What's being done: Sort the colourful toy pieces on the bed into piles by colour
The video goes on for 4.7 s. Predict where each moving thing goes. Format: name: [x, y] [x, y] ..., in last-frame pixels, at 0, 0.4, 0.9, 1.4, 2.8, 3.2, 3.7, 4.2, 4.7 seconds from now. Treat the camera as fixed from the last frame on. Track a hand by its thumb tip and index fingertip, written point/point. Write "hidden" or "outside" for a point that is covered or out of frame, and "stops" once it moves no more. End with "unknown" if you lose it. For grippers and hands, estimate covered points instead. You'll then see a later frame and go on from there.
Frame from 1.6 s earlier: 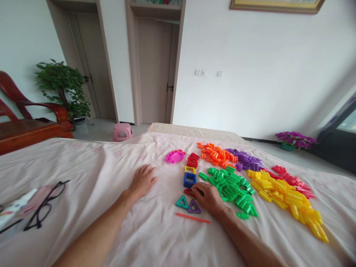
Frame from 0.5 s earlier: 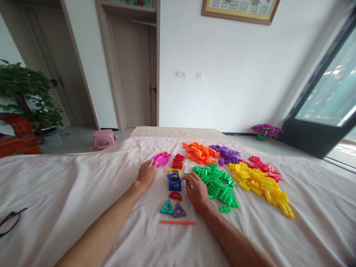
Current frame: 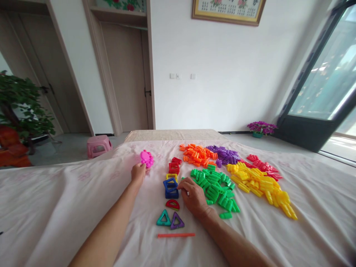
pink crab-shaped toy dish: [146, 159] [157, 162] [158, 158] stops
left hand: [150, 163]/[151, 166] [152, 167]/[153, 168] [163, 170]/[162, 161] [150, 191]/[152, 180] [141, 191]/[145, 184] [141, 191]/[145, 184] [140, 191]/[145, 184] [140, 191]/[144, 184] [138, 193]/[143, 186]
right hand: [184, 189]/[177, 191] [184, 190]/[177, 191] [184, 191]/[176, 192] [187, 183]/[179, 177] [180, 163]/[177, 162] [180, 163]/[177, 162] [181, 164]/[177, 160] [183, 177]/[177, 169] [181, 197]/[175, 185]

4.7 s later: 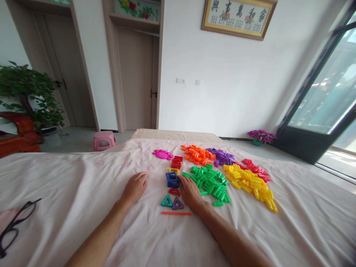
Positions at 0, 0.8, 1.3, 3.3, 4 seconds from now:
stack of blue magnetic tiles: [172, 179] [171, 180] [165, 180] [128, 171] [128, 171]
red semicircle magnetic tile: [174, 192] [174, 192] [173, 192] [140, 172] [140, 172]
teal triangle magnetic tile: [167, 202] [167, 202] [167, 202] [133, 183] [133, 183]
yellow square magnetic tile: [174, 171] [174, 171] [170, 173] [155, 164] [155, 164]
pile of green toy blocks: [210, 182] [210, 182] [210, 182] hidden [174, 177]
left hand: [145, 181]/[150, 176] [144, 184]/[148, 178] [166, 191]/[169, 178] [161, 186]/[167, 179] [155, 184]/[162, 180]
right hand: [182, 187]/[177, 177] [182, 187]/[175, 176] [174, 191]/[168, 180] unknown

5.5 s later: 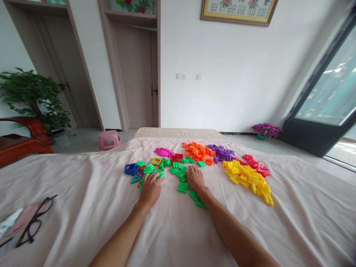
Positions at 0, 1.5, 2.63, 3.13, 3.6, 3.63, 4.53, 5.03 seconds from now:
pink crab-shaped toy dish: [164, 153] [162, 151] [166, 169] [179, 164] [270, 172] [277, 172] [270, 170] [267, 169]
pile of green toy blocks: [167, 172] [162, 172] [156, 174] [154, 176] [154, 178] stops
pile of yellow toy blocks: [248, 179] [248, 179] [248, 179] [248, 179] [248, 179] [248, 179] [221, 179] [207, 179]
left hand: [159, 183]/[164, 179] [153, 176]/[155, 167] [156, 177]/[156, 176] [171, 189]/[173, 176] [178, 199]/[189, 198] [176, 197]/[187, 195] [169, 191]/[175, 186] [169, 190]/[175, 186]
right hand: [186, 172]/[188, 166] [172, 155]/[170, 154] [179, 165]/[178, 163] [180, 165]/[182, 165] unknown

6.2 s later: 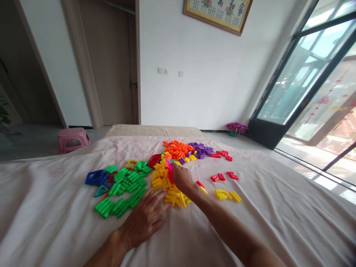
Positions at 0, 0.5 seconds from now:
pink crab-shaped toy dish: [170, 171] [208, 157]
pile of yellow toy blocks: [167, 184] [169, 194]
left hand: [162, 218]/[172, 203] [155, 200]/[161, 193]
right hand: [175, 171]/[171, 167] [213, 158]/[211, 155]

